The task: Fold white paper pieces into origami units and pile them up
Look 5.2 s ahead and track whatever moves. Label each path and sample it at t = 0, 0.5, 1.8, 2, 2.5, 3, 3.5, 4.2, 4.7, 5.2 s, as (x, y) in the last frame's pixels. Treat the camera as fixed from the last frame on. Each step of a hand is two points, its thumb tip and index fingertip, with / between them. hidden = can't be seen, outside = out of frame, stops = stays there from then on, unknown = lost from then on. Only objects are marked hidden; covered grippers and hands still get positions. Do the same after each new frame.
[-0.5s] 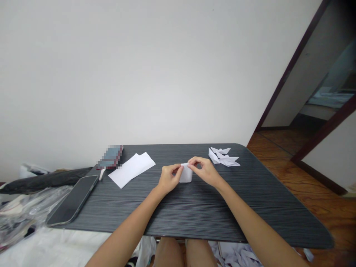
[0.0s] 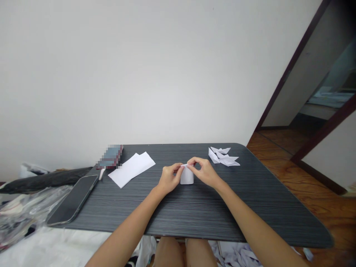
folded white paper piece: (187, 175) (187, 175) (182, 172) (183, 176) (171, 166) (189, 166) (189, 172) (186, 165) stops
left hand: (183, 169)/(186, 168) (182, 168)/(185, 170) (180, 165)/(181, 170) (181, 167)/(181, 172) (166, 155)/(170, 153) (183, 175)/(186, 166) (182, 178)/(186, 170) (182, 168)/(184, 160) stops
right hand: (188, 166)/(188, 167) (188, 166)/(187, 167) (182, 167)/(181, 171) (182, 170)/(182, 177) (191, 159)/(191, 166) (191, 159)/(190, 160) (189, 164)/(186, 164) (187, 165)/(188, 167) (190, 162)/(193, 166) (190, 161)/(193, 164)

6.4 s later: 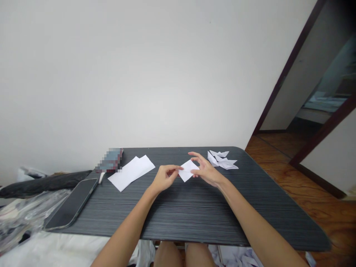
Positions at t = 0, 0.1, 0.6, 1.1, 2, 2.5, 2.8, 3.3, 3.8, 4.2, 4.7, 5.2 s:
folded white paper piece: (189, 171) (188, 171) (184, 175) (188, 177) (190, 180) (190, 180) (191, 180) (189, 177) (185, 172) (185, 177) (187, 183) (187, 178)
left hand: (179, 171)/(184, 170) (182, 177)/(187, 169) (182, 180)/(183, 181) (182, 171)/(181, 182) (183, 173)/(184, 179) (185, 175)/(184, 182) (184, 175)/(185, 181) (183, 174)/(189, 172) (181, 168)/(183, 166) (183, 171)/(180, 171) (186, 182)/(188, 179) (187, 183)/(188, 179)
right hand: (192, 173)/(190, 154) (192, 172)/(189, 154) (188, 176)/(185, 175) (188, 173)/(184, 174) (190, 176)/(185, 178) (189, 175)/(183, 170) (188, 175)/(186, 178) (188, 171)/(185, 172) (185, 171)/(185, 168) (184, 176)/(183, 174) (186, 177)/(188, 176) (189, 185)/(185, 181)

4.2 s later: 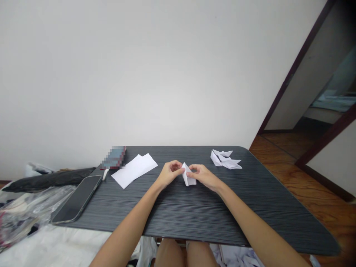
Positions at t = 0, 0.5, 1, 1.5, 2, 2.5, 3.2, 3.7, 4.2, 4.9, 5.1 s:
left hand: (186, 169)/(183, 169) (189, 181)/(191, 178) (190, 181)/(190, 178) (185, 179)/(188, 177) (183, 177)/(186, 177) (182, 180)/(186, 180) (177, 175)/(183, 172) (180, 179)/(181, 183) (183, 174)/(182, 168) (182, 177)/(184, 179) (181, 173)/(183, 175)
right hand: (187, 174)/(186, 172) (189, 175)/(191, 174) (191, 183)/(188, 179) (191, 175)/(187, 179) (195, 174)/(194, 176) (195, 177)/(193, 181) (195, 174)/(193, 172) (201, 183)/(196, 185) (190, 174)/(190, 168) (192, 176)/(191, 179) (191, 173)/(192, 177)

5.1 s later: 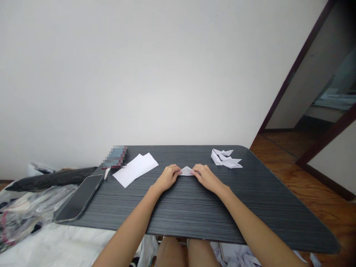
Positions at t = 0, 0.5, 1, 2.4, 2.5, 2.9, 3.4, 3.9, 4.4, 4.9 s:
folded white paper piece: (187, 171) (188, 170) (188, 170) (182, 164) (182, 164) (181, 166) (182, 165) (182, 169) (183, 170) (181, 167)
left hand: (182, 172)/(183, 174) (181, 171)/(182, 170) (184, 175)/(190, 176) (176, 163)/(182, 169) (175, 163)/(182, 169) (175, 164)/(180, 167) (175, 164)/(181, 166) (177, 164)/(181, 168) (178, 166)/(179, 167) (174, 163)/(175, 169)
right hand: (192, 172)/(192, 176) (194, 172)/(197, 174) (195, 176)/(188, 177) (189, 166)/(187, 165) (189, 165)/(186, 166) (190, 168)/(184, 168) (190, 172)/(182, 168) (192, 172)/(181, 168) (191, 173)/(179, 170) (195, 166)/(189, 158)

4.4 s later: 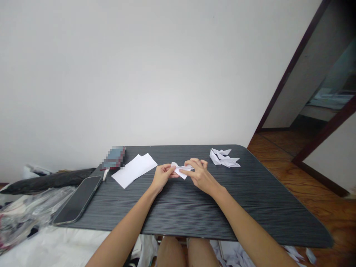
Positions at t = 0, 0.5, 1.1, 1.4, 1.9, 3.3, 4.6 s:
folded white paper piece: (182, 170) (180, 167) (183, 172) (183, 169) (183, 162) (184, 171) (188, 161)
left hand: (177, 167)/(178, 167) (173, 164)/(174, 169) (177, 166)/(179, 170) (174, 164)/(178, 165) (175, 164)/(178, 166) (183, 178)/(177, 177) (183, 159)/(186, 156)
right hand: (189, 173)/(178, 170) (194, 166)/(188, 158) (192, 170)/(190, 169) (193, 167)/(190, 166) (192, 162)/(191, 168) (192, 177)/(193, 179) (191, 159)/(187, 155)

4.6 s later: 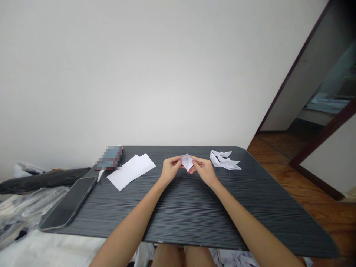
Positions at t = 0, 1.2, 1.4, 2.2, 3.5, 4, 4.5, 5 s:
folded white paper piece: (187, 162) (185, 166) (185, 166) (185, 166) (190, 169) (190, 173) stops
left hand: (183, 161)/(186, 157) (186, 165)/(185, 164) (186, 165)/(186, 164) (187, 165)/(186, 164) (189, 176)/(192, 168) (189, 178)/(190, 177) (187, 176)/(188, 178) (185, 172)/(185, 174)
right hand: (191, 161)/(187, 156) (192, 167)/(188, 162) (192, 166)/(188, 164) (192, 164)/(188, 164) (194, 165)/(194, 164) (196, 177)/(191, 174) (195, 174)/(191, 174) (195, 171)/(193, 173)

